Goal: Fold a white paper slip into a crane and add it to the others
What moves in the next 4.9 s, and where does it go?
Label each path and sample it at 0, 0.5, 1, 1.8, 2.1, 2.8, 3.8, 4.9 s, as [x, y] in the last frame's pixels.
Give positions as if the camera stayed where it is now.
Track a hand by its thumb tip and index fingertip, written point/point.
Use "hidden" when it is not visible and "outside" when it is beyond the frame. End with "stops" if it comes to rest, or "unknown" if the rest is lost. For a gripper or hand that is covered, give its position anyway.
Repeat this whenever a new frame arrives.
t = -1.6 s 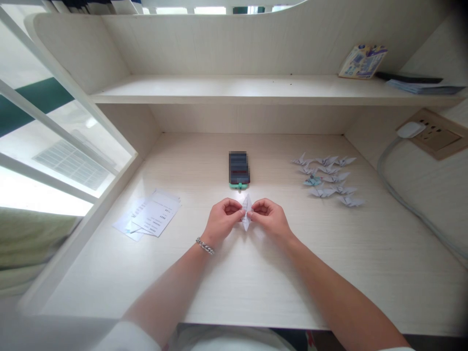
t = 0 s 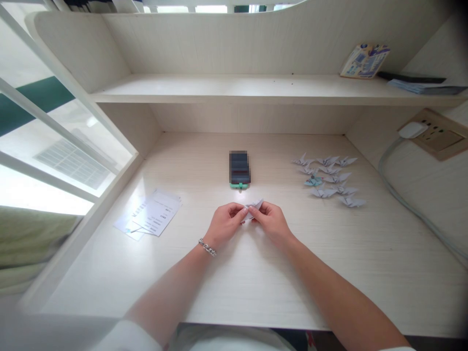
left hand: [249, 211]/[250, 213] [247, 209]/[247, 213] [250, 212]/[250, 215] [244, 207]/[244, 211] [247, 210]/[247, 214] [246, 210]/[245, 213] [237, 201]/[236, 210] [240, 204]/[238, 201]
right hand: [251, 208]/[249, 211] [249, 209]/[247, 211] [252, 207]/[250, 210] [247, 212]/[249, 218] [249, 211]/[249, 216] [244, 218]/[245, 219] [245, 216]/[246, 217] [260, 201]/[259, 201]

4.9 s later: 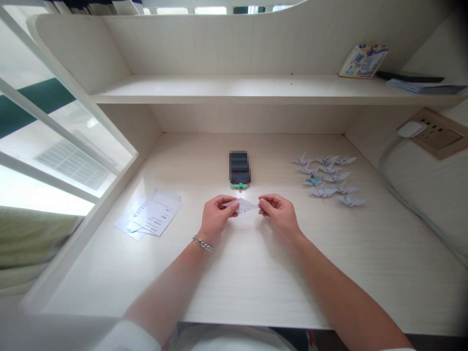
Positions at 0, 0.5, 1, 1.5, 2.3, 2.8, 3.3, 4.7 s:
partly folded white paper slip: [245, 206] [248, 211] [248, 212] [248, 212] [246, 214] [247, 216] stops
left hand: [240, 204]/[238, 201] [248, 212]/[246, 209] [248, 211]/[247, 206] [248, 212]/[247, 207] [247, 214]/[246, 212] stops
right hand: [260, 201]/[259, 200] [252, 210]/[251, 207] [251, 212]/[249, 205] [252, 212]/[249, 206] [250, 215]/[247, 211] stops

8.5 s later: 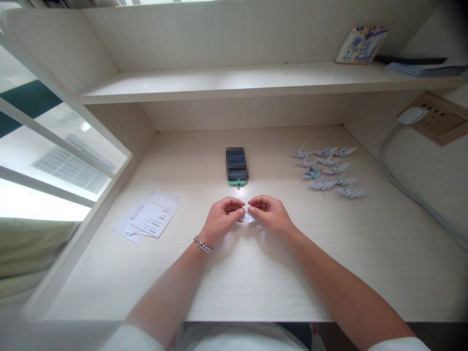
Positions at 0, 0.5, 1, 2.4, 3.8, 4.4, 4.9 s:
left hand: [245, 211]/[245, 206] [245, 211]/[245, 207] [246, 212]/[245, 208] [245, 211]/[246, 216] stops
right hand: [250, 210]/[249, 205] [249, 211]/[249, 206] [248, 212]/[249, 207] [250, 209]/[249, 202] [250, 214]/[247, 208] [256, 210]/[251, 204] [249, 213]/[247, 215]

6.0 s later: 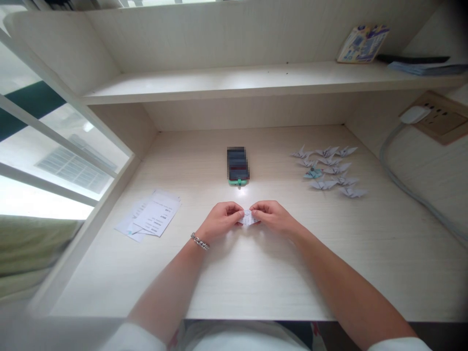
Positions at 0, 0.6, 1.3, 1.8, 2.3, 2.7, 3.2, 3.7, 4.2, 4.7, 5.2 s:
partly folded white paper slip: [247, 216] [247, 216] [247, 215] [246, 214] [246, 211] [246, 210] [247, 209] [244, 202] [244, 207] [246, 212] [246, 216]
left hand: [246, 214]/[246, 217] [247, 212]/[247, 215] [246, 211]/[247, 214] [245, 210]/[247, 213] [244, 208]/[245, 212] [244, 208]/[245, 210] [243, 207]/[244, 210] [245, 206]/[247, 206] [237, 203]/[235, 199] [245, 211]/[246, 209] [243, 212]/[245, 210]
right hand: [253, 214]/[249, 218] [249, 212]/[248, 217] [251, 210]/[248, 215] [251, 209]/[250, 213] [252, 206]/[250, 210] [253, 203]/[249, 207] [255, 203]/[250, 201] [249, 206]/[242, 198] [250, 204]/[246, 206] [249, 210]/[246, 209] [249, 212]/[247, 209]

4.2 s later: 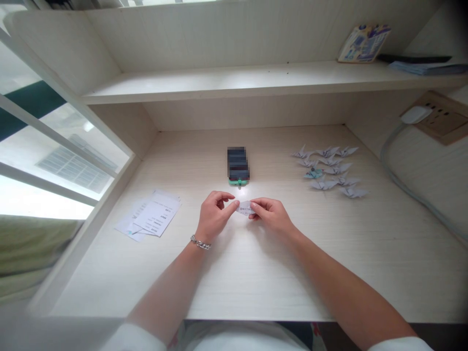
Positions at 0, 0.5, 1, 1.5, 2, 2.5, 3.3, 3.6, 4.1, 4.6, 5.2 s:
partly folded white paper slip: [244, 207] [246, 213] [246, 216] [246, 216] [246, 214] stops
left hand: [238, 204]/[235, 199] [246, 211]/[247, 209] [243, 213]/[246, 210] [244, 212]/[246, 211] [244, 212]/[246, 210] [243, 209]/[246, 206] [245, 210]/[245, 204] [243, 208]/[245, 204] [242, 206]/[244, 203] [242, 205]/[243, 199] [246, 210]/[246, 206]

